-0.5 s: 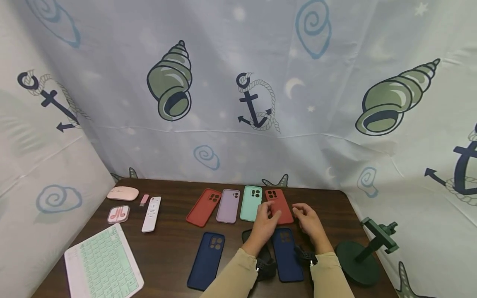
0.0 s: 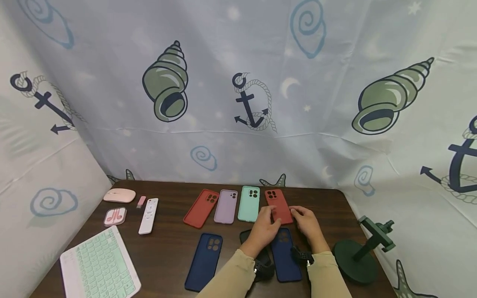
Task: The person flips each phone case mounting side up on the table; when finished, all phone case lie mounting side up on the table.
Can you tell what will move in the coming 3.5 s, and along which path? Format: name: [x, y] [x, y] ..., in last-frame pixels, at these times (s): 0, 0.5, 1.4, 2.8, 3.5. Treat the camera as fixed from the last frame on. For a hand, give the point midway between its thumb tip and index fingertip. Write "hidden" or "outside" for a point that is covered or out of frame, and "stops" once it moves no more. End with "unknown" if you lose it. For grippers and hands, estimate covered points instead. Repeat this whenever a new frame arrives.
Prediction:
left hand: [271, 212] [272, 213] [276, 211] [271, 208] [259, 213]

